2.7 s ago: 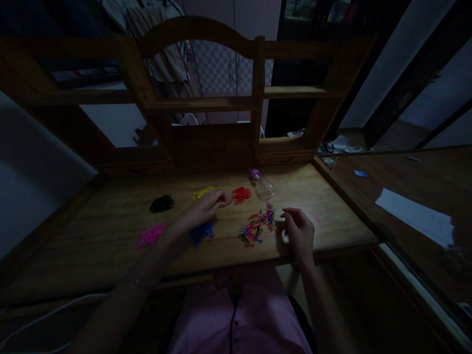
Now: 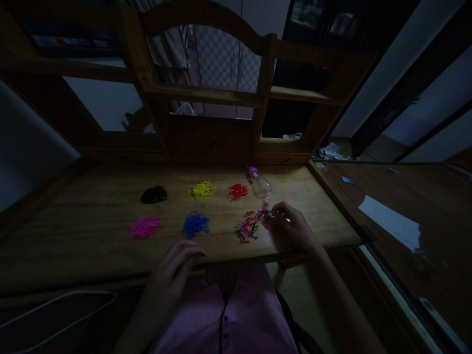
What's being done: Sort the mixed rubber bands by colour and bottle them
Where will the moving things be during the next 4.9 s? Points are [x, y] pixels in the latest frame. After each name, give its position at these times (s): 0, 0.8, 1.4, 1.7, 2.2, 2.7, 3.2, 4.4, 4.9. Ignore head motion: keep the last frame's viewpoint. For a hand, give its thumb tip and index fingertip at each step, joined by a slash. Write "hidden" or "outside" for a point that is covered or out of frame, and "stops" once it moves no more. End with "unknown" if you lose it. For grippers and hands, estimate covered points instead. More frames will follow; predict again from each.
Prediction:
black rubber band: [202, 256] [202, 241] [158, 192] hidden hidden hidden hidden hidden hidden
blue rubber band: hidden [269, 217] [263, 215] [251, 213] [203, 220] hidden hidden hidden hidden
left hand: [195, 256]/[203, 257] [199, 246]/[203, 240] [158, 193]/[159, 192] [166, 193]/[168, 192] [178, 216]/[181, 212] [170, 185]/[174, 184] [202, 186]/[203, 189] [244, 192]/[245, 193] [256, 223]/[258, 225]
right hand: [276, 214]/[273, 214] [275, 218]/[270, 215] [266, 215]/[265, 214] [252, 215]/[250, 216] [207, 223]/[203, 217] [288, 210]/[287, 210] [295, 212]/[292, 212] stops

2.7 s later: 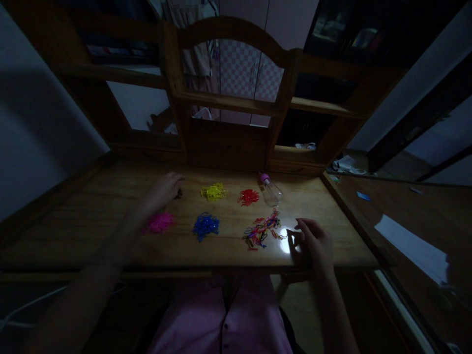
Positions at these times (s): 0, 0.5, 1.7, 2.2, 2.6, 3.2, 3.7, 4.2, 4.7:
left hand: [186, 184]/[189, 184] [217, 189]/[216, 191] [256, 198]/[257, 200] [267, 231]/[268, 234] [267, 227]/[268, 232] [256, 227]/[259, 227] [253, 231]/[253, 229] [254, 230]/[258, 224] [258, 228]/[259, 221]
right hand: [301, 222]/[298, 222] [308, 225]/[304, 224] [311, 227]/[305, 225] [311, 227]/[305, 225] [310, 227]/[304, 224] [291, 235]/[287, 237] [277, 233]/[273, 233] [285, 226]/[283, 225] [290, 223]/[287, 220]

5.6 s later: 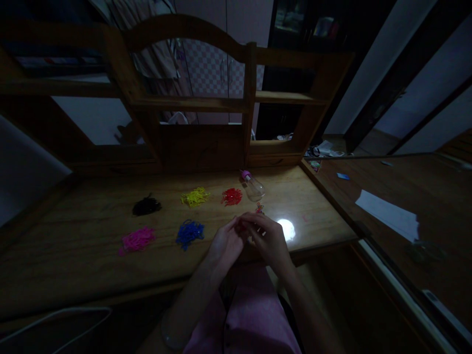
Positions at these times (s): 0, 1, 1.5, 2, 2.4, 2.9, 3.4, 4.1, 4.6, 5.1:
small bunch of pink rubber bands: hidden hidden hidden hidden hidden hidden hidden [241, 219] [223, 212] [132, 235]
left hand: [240, 218]/[246, 216] [237, 211]/[240, 209] [235, 225]/[233, 228] [235, 227]/[236, 229] [233, 224]/[234, 228] [245, 238]/[246, 243] [245, 229]/[246, 233] [243, 220]/[243, 219] [224, 215]/[225, 211] [133, 237]/[131, 235]
right hand: [249, 223]/[241, 219] [289, 212]/[282, 213] [285, 213]/[280, 214] [284, 213]/[278, 215] stops

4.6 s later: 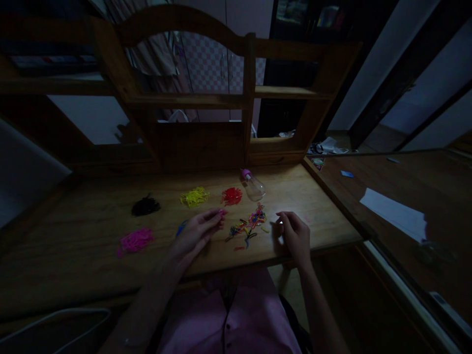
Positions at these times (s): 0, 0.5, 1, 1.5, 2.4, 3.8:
small bunch of pink rubber bands: [222, 212] [131, 235] hidden hidden hidden hidden
left hand: [222, 216]/[224, 212] [131, 238]/[130, 235] [220, 226]/[223, 222] [238, 227]/[238, 228] [235, 221]/[238, 222] [237, 220]/[238, 221]

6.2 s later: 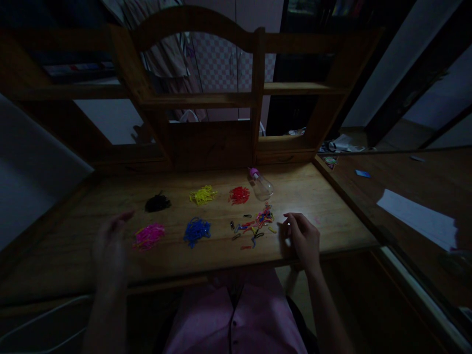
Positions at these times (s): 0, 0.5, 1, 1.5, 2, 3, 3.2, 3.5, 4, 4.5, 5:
yellow rubber band: hidden hidden [138, 238] [141, 243] [135, 236] [135, 228] [137, 226] [140, 223] [164, 211] hidden hidden
left hand: [124, 222]/[131, 214] [140, 247]/[136, 245] [138, 244]/[131, 243] [149, 244]/[142, 247] [135, 243]/[128, 246] [132, 232]/[130, 231] unknown

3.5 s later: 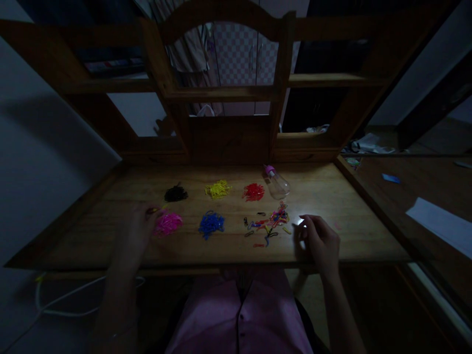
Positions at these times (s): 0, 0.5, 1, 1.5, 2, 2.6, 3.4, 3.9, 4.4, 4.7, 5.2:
yellow rubber band: [160, 211] [182, 202] hidden hidden hidden hidden hidden hidden hidden hidden hidden
left hand: [161, 211]/[157, 211] [185, 203]/[183, 204] [217, 187]/[217, 185] [239, 208]/[240, 211] [244, 204]/[245, 206] [285, 223]/[286, 213] [281, 217]/[279, 214] [278, 214]/[277, 215] [277, 215]/[274, 208] [277, 217]/[278, 210] [281, 216]/[278, 212]

